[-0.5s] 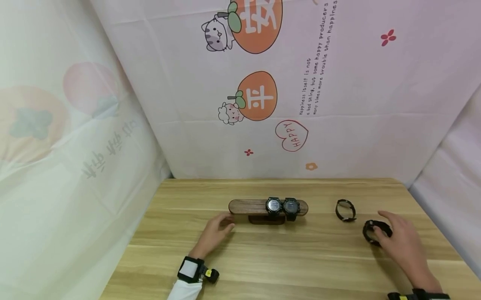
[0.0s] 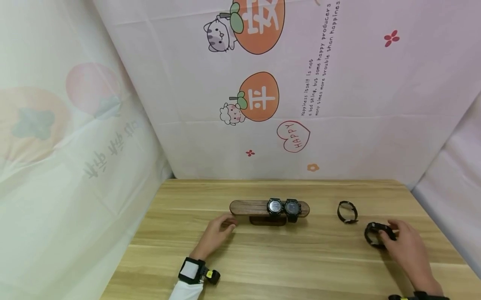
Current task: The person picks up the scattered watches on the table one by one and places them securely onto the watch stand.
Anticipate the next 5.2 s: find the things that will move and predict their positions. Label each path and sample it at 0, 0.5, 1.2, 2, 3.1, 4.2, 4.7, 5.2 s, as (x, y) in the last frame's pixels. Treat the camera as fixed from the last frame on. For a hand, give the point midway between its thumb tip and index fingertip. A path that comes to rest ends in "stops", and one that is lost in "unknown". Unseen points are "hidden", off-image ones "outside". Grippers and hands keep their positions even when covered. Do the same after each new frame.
chunky black digital watch: (380, 234) (376, 234) (370, 235) (353, 236) (326, 238) (301, 236) (292, 235) (286, 233)
left hand: (241, 222) (240, 222) (243, 223) (247, 225) (259, 228) (272, 228) (279, 227) (282, 227)
right hand: (389, 227) (392, 232) (385, 233) (367, 234) (339, 234) (313, 232) (305, 230) (300, 228)

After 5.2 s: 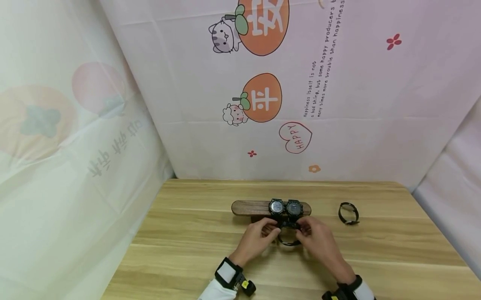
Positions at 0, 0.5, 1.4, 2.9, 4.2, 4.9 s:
chunky black digital watch: (289, 233) (286, 233) (286, 233) (281, 234) (278, 236) (277, 236)
right hand: (302, 229) (299, 229) (295, 230) (289, 235) (313, 215) (306, 212)

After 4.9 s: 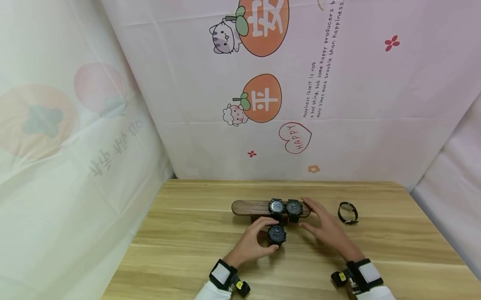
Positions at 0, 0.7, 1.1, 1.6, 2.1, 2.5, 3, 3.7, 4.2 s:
chunky black digital watch: (277, 235) (272, 233) (269, 232) (265, 230) (257, 229) (252, 228) (247, 227) (242, 226) (237, 225)
left hand: (283, 235) (279, 232) (275, 231) (271, 229) (264, 228) (258, 228) (252, 227) (247, 226) (243, 225)

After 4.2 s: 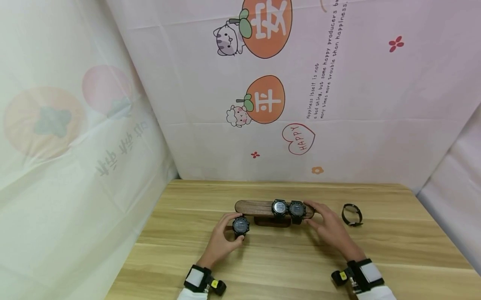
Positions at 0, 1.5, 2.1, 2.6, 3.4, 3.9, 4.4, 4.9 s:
chunky black digital watch: (240, 226) (233, 220) (231, 217) (231, 214) (233, 211) (235, 209) (237, 207) (239, 207)
left hand: (246, 226) (239, 220) (237, 217) (237, 214) (239, 210) (241, 208) (243, 207) (245, 206)

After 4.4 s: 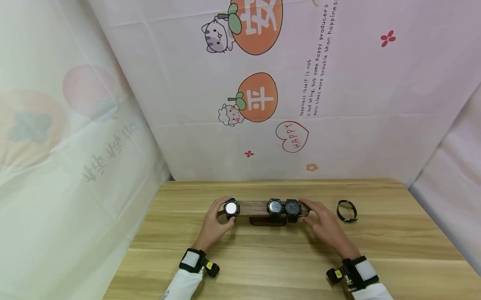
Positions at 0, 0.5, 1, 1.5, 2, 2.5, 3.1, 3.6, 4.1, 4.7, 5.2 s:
chunky black digital watch: (232, 208) (234, 208) (235, 208) (235, 209) (238, 209) (240, 209) (245, 208) (249, 208) (251, 208) (255, 208) (258, 208)
left hand: (237, 208) (239, 207) (241, 208) (241, 208) (244, 208) (247, 208) (251, 208) (255, 208) (257, 208) (260, 208) (263, 208)

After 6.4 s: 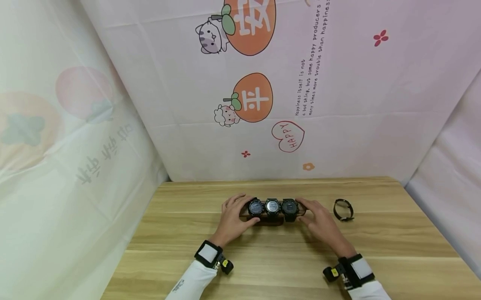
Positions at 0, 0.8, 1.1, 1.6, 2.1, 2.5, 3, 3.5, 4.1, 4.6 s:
left hand: (262, 208) (251, 206) (246, 206) (236, 208) (233, 210) stops
right hand: (301, 208) (307, 207) (318, 206) (340, 202) (352, 202) (353, 204) (353, 207) (356, 208) stops

